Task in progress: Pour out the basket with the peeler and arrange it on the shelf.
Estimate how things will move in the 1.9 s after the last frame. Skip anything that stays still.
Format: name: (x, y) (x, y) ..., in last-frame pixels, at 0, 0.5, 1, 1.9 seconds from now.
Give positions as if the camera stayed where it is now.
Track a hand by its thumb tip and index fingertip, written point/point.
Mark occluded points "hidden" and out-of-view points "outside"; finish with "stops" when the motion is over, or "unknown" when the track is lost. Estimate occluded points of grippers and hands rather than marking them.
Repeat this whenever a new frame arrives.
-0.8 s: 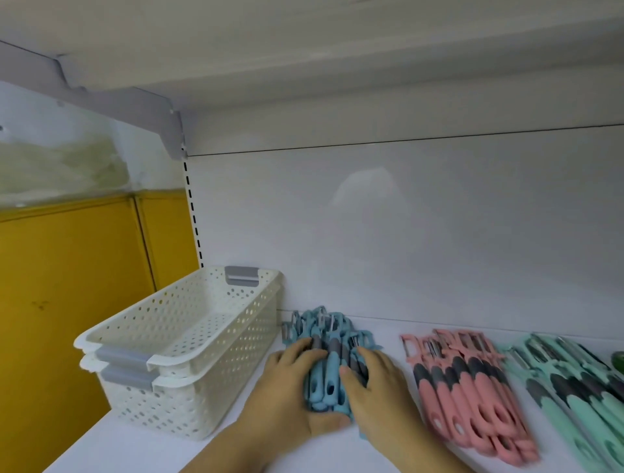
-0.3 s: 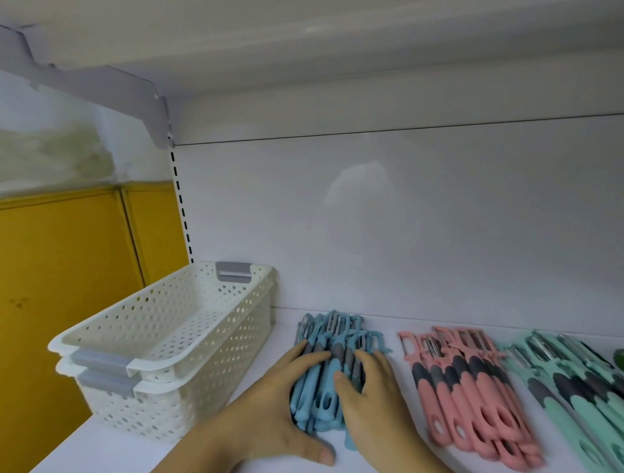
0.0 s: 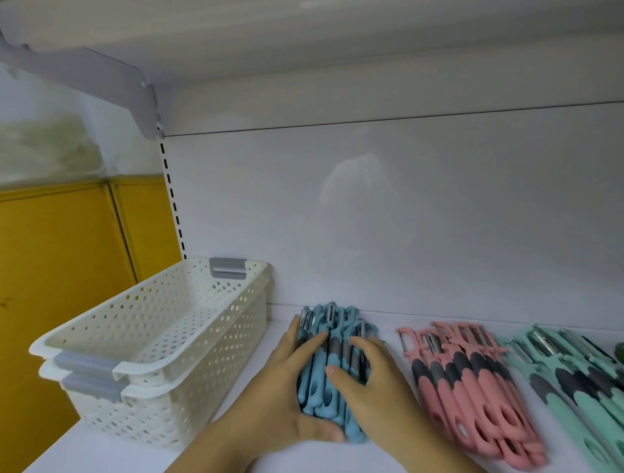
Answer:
left hand: (347, 439)/(331, 325) (351, 440)/(336, 335) (342, 446)/(326, 334) (348, 425)/(330, 345)
right hand: (326, 364)/(344, 331) (318, 445)/(335, 336) (312, 439)/(336, 337) (304, 399)/(342, 332)

